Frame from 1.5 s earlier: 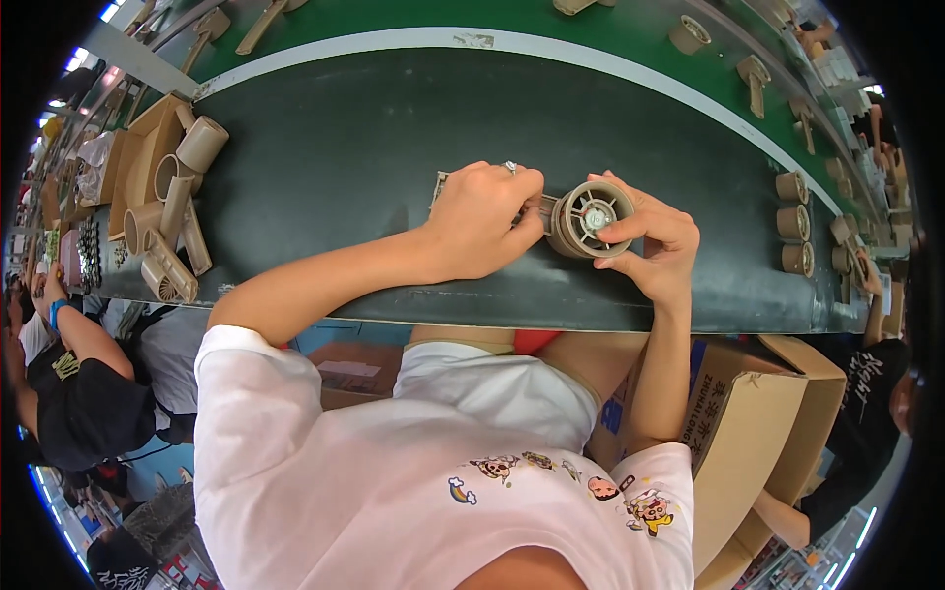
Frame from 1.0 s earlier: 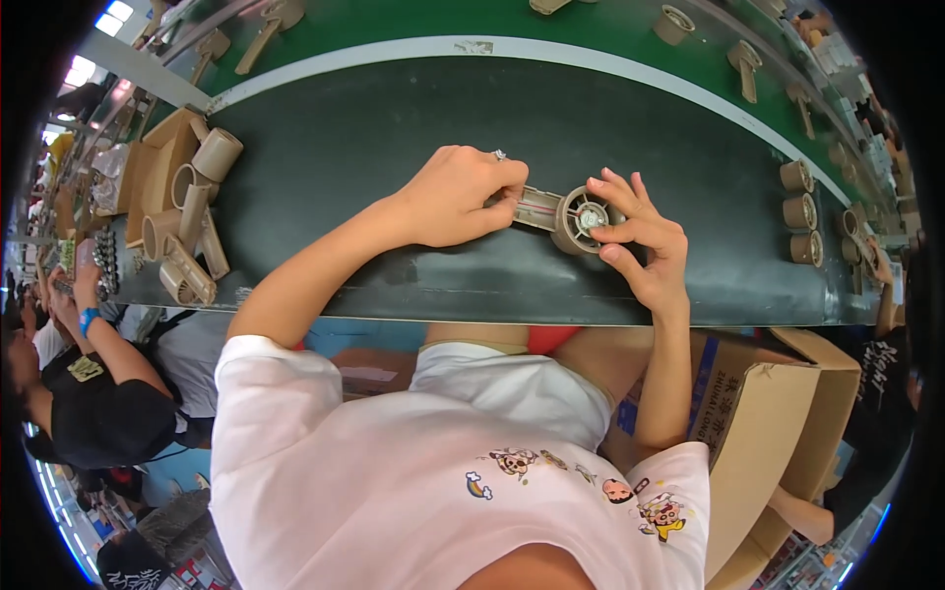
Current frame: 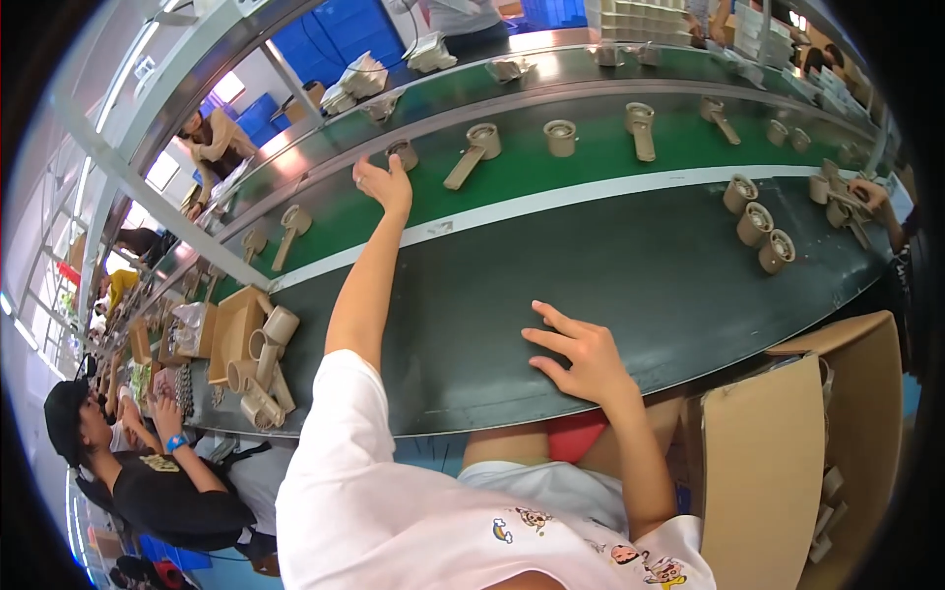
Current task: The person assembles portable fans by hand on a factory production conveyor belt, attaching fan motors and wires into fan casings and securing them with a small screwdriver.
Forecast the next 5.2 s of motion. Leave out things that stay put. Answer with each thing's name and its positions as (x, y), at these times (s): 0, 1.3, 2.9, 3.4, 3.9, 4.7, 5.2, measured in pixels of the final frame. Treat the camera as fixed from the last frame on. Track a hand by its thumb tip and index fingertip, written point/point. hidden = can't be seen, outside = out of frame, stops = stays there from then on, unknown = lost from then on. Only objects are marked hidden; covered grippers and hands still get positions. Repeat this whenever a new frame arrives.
beige handheld fan with motor: (396, 156) (324, 207) stops
beige fan casing with handle: (278, 330) (278, 325) (466, 282) (481, 310) (497, 314) (498, 312) (484, 318)
round beige fan motor with wires: (560, 137) (560, 137) (497, 154) (557, 228) (625, 333) (581, 345) (531, 367)
left hand: (392, 158)/(361, 159) (290, 334)/(301, 298) (464, 309)/(461, 269) (473, 339)/(478, 296) (483, 341)/(491, 301) (478, 339)/(480, 304) (490, 374)/(488, 371)
right hand: (536, 362)/(531, 338) (560, 346)/(559, 331) (521, 157)/(485, 143) (556, 202)/(557, 194) (567, 253)/(575, 230) (573, 364)/(582, 306) (519, 387)/(519, 339)

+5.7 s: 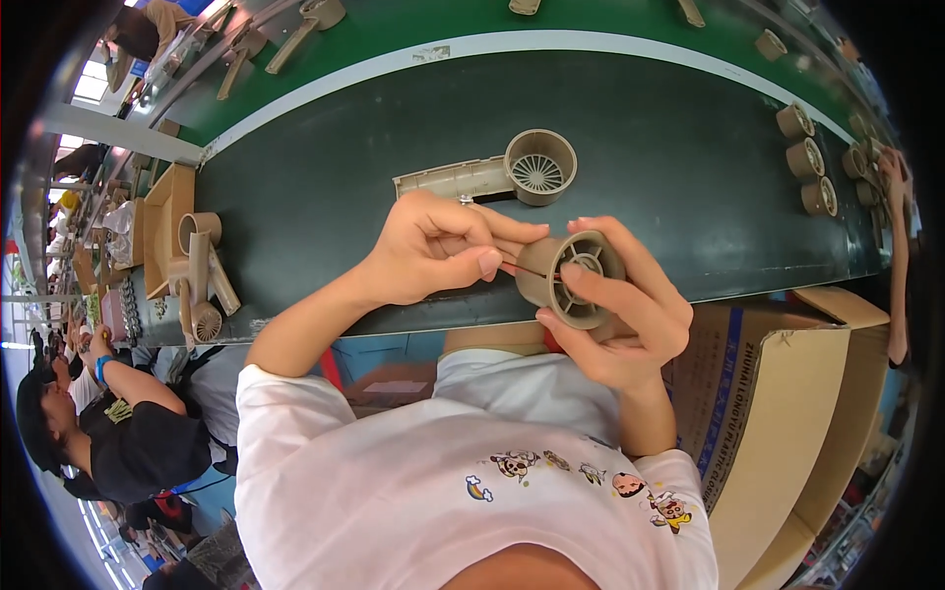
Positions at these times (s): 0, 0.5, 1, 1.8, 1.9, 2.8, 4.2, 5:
beige fan casing with handle: (499, 174) (499, 174) (498, 172) (489, 187) (490, 185) (475, 201) (414, 226) (420, 263)
round beige fan motor with wires: (573, 277) (555, 277) (587, 172) (487, 162) (486, 162) (487, 192) (424, 224) (445, 259)
left hand: (493, 257)/(490, 273) (492, 254)/(474, 280) (490, 205)/(471, 149) (504, 197)/(498, 189) (501, 193)/(494, 189) (480, 189)/(473, 177) (436, 203)/(432, 198) (420, 253)/(427, 237)
right hand: (546, 304)/(570, 269) (543, 303)/(565, 279) (601, 205)/(595, 174) (552, 197)/(528, 168) (551, 203)/(528, 166) (547, 217)/(541, 184) (529, 213)/(524, 203) (520, 232)/(520, 226)

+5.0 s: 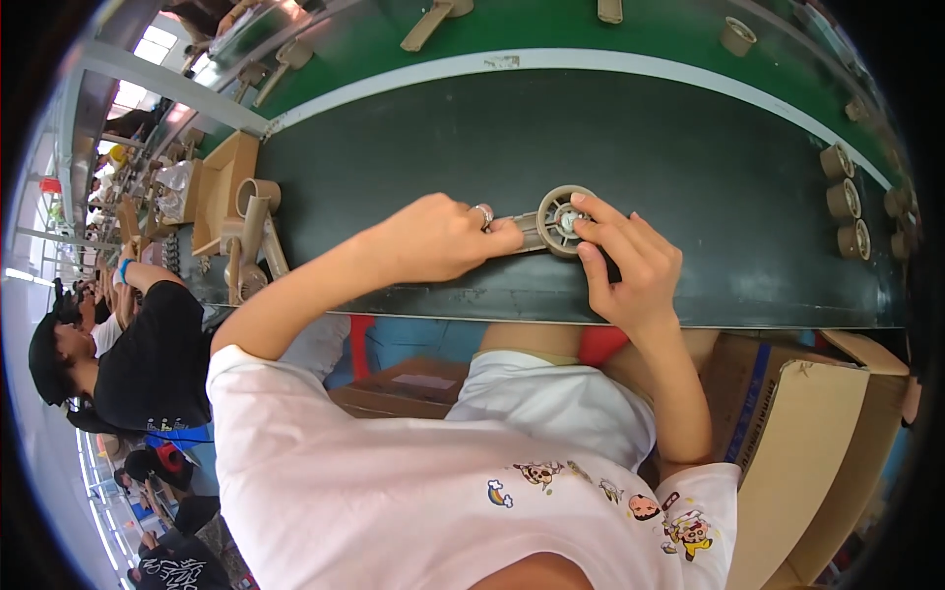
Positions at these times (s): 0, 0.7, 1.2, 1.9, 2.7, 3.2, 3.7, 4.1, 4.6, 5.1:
beige fan casing with handle: (532, 229) outside stops
round beige fan motor with wires: (567, 220) outside stops
beige fan casing with handle: (233, 240) (233, 240) (237, 239) (243, 237) (249, 172) (584, 95) (608, 170) (605, 181) (606, 173) (604, 173)
round beige fan motor with wires: (737, 37) (737, 37) (737, 37) (737, 37) (737, 37) (737, 37) (666, 8) (645, 17) (689, 168) (714, 180)
left hand: (486, 248)/(496, 233) outside/(474, 0) (283, 131)/(274, 120) (261, 232)/(240, 206) (249, 216)/(244, 166) (554, 140)/(564, 79) (562, 202)/(589, 149) (564, 209)/(587, 161) (567, 203)/(588, 153) (573, 203)/(593, 159)
right hand: (586, 239)/(588, 234) (596, 236)/(604, 194) (603, 241)/(611, 215) (618, 237)/(624, 214) (626, 242)/(635, 222) (693, 173)/(699, 159) (634, 25)/outside (634, 36)/(629, 35) (677, 176)/(672, 114) (701, 195)/(712, 150)

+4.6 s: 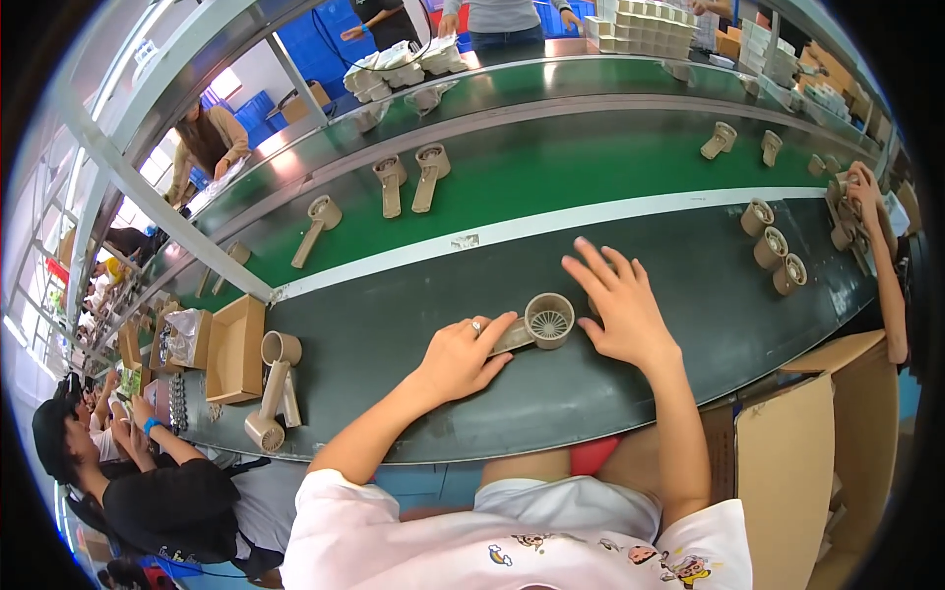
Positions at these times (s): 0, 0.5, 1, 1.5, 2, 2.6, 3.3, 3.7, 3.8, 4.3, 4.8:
round beige fan motor with wires: (596, 302) (624, 301) (640, 333) (574, 375) (577, 375) (584, 377) (574, 381) (564, 396) (562, 404) (605, 316) (604, 300)
left hand: (505, 357)/(513, 315) (510, 356)/(517, 320) (516, 366)/(515, 303) (525, 384)/(526, 385) (521, 380)/(543, 378) (522, 381)/(545, 374) (515, 390)/(506, 422) (513, 394)/(498, 420) (513, 401)/(499, 424) (526, 376)/(507, 327) (512, 365)/(511, 332)
right hand: (590, 311)/(572, 264) (616, 318)/(617, 277) (618, 352)/(642, 294) (555, 390)/(568, 344) (547, 402)/(564, 371) (556, 404)/(575, 377) (546, 394)/(563, 377) (533, 408)/(547, 389) (531, 419)/(545, 399) (583, 337)/(591, 315) (593, 325)/(592, 304)

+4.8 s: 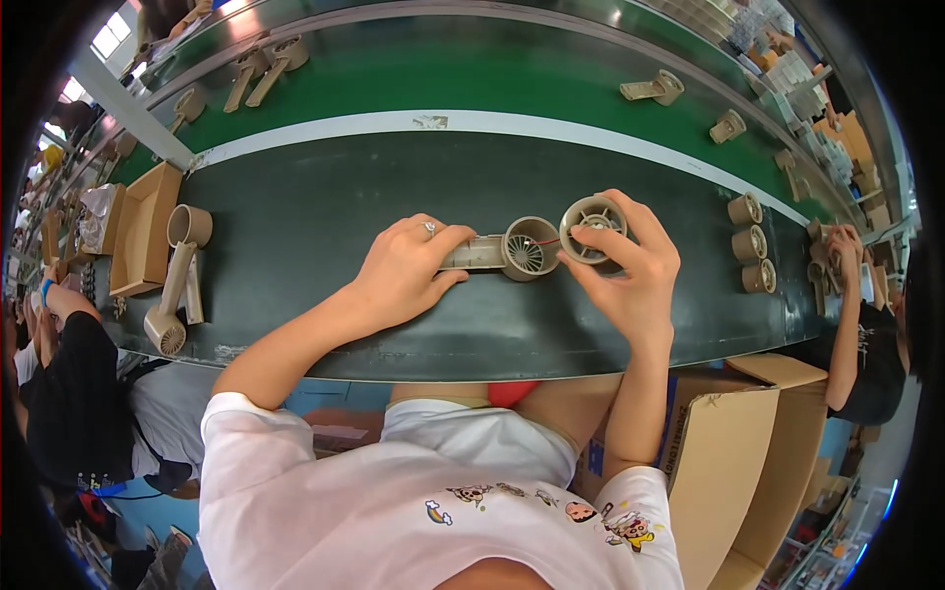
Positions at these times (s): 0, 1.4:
beige fan casing with handle: (501, 251) (474, 280)
round beige fan motor with wires: (594, 230) (503, 247)
left hand: (460, 274)/(470, 236) (467, 276)/(465, 270)
right hand: (572, 254)/(582, 231) (490, 286)/(503, 266)

